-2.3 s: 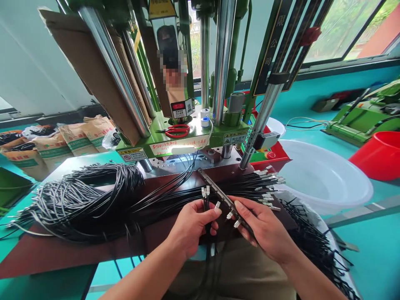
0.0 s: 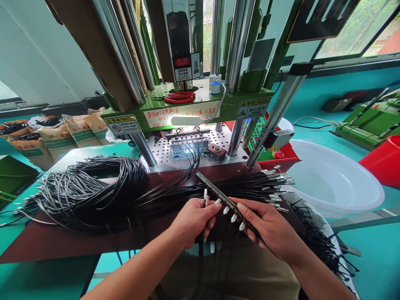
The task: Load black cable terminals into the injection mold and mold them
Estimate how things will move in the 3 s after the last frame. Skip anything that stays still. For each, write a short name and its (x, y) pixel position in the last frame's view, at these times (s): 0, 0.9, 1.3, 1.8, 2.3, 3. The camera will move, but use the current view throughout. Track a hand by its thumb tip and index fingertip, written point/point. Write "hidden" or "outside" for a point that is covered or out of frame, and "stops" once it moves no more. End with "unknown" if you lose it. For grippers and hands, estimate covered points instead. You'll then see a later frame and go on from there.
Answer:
left hand: (224, 203)/(216, 218) (212, 204)/(207, 205) (214, 200)/(211, 204) (217, 199)/(212, 203) (199, 195)/(203, 199) (206, 198)/(204, 205)

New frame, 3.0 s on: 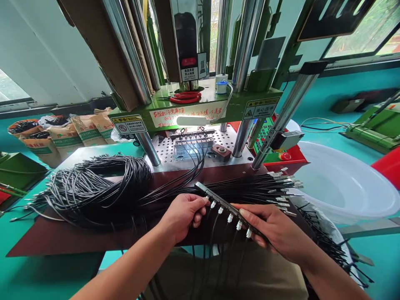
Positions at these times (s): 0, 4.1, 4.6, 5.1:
slotted metal fixture bar: (229, 208) (232, 177) stops
slotted metal fixture bar: (192, 133) hidden (184, 162) (183, 165)
bunch of black cables with terminals: (220, 230) (229, 194) stops
bunch of black cables with terminals: (198, 161) (194, 169) (134, 162) (95, 158)
left hand: (211, 198)/(209, 206) (205, 188)/(207, 191) unknown

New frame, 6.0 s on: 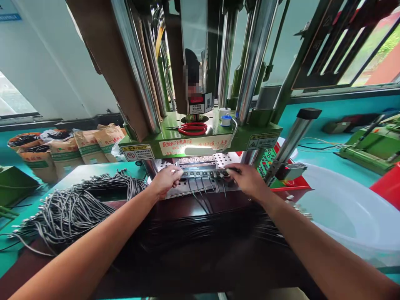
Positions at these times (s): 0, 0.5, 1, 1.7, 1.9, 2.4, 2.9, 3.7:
slotted metal fixture bar: (203, 172) (195, 165) (197, 161) hidden hidden hidden hidden hidden
bunch of black cables with terminals: (204, 190) (205, 182) (204, 178) (202, 196) (200, 197) (200, 198) (202, 196) (206, 193)
right hand: (230, 169)/(225, 168) (212, 153)/(211, 145) (208, 161)/(205, 162) (194, 168)/(193, 166) (193, 168)/(194, 167) (197, 166)/(196, 165) (199, 167)/(198, 168) (210, 166)/(208, 165)

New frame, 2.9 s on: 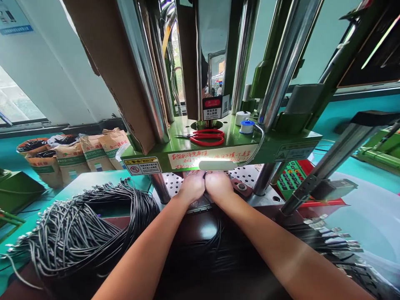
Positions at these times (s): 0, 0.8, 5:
bunch of black cables with terminals: (216, 212) (221, 209) (231, 221)
left hand: (203, 178)/(207, 174) (219, 180)/(221, 173) (233, 230)/(226, 228)
right hand: (211, 177)/(210, 178) (224, 177)/(221, 175) (230, 209)/(228, 216)

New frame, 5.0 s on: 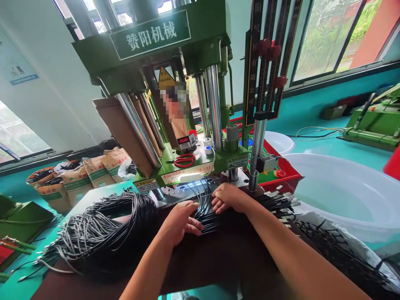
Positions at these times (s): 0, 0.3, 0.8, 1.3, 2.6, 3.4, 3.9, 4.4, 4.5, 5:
bunch of black cables with terminals: (204, 200) (203, 199) (182, 204) (196, 203) stops
bunch of black cables with terminals: hidden hidden hidden (194, 224) (193, 217) (194, 220) (199, 212) (215, 229) (211, 293) (235, 251)
left hand: (201, 204)/(201, 206) (205, 206)/(199, 201) (189, 241)/(198, 224) (178, 226)/(181, 228) (180, 225)/(182, 223) (180, 229)/(183, 223) (175, 223)/(178, 222) (182, 265)/(190, 242) outside/(220, 268) (247, 264)/(253, 257)
right hand: (207, 194)/(207, 200) (210, 204)/(210, 200) (204, 213)/(194, 199) (204, 215)/(201, 215) (202, 214)/(203, 216) (204, 222)/(206, 221) (231, 207)/(222, 204) (274, 204)/(257, 202) (263, 219)/(246, 218) (238, 204)/(228, 195)

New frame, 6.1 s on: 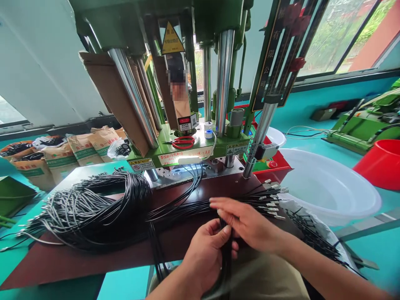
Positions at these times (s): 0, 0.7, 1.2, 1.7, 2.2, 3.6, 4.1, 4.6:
slotted metal fixture bar: hidden (195, 184) (237, 202) (225, 200) (224, 202) (227, 206) (234, 208) (230, 206)
bunch of black cables with terminals: (226, 233) (212, 233) (219, 230) (222, 231) (222, 230) (221, 229) (218, 226) (218, 230)
left hand: (234, 228)/(231, 227) (217, 223)/(214, 220) (231, 219)/(225, 221) (242, 224)/(233, 230) (241, 223)/(232, 231) (238, 220)/(231, 228) (224, 213)/(223, 213) (232, 213)/(227, 225)
right hand: (222, 214)/(210, 207) (207, 186)/(207, 184) (244, 205)/(234, 196) (238, 204)/(226, 199) (235, 208)/(226, 201) (238, 212)/(227, 205) (244, 209)/(234, 203) (242, 210)/(231, 205)

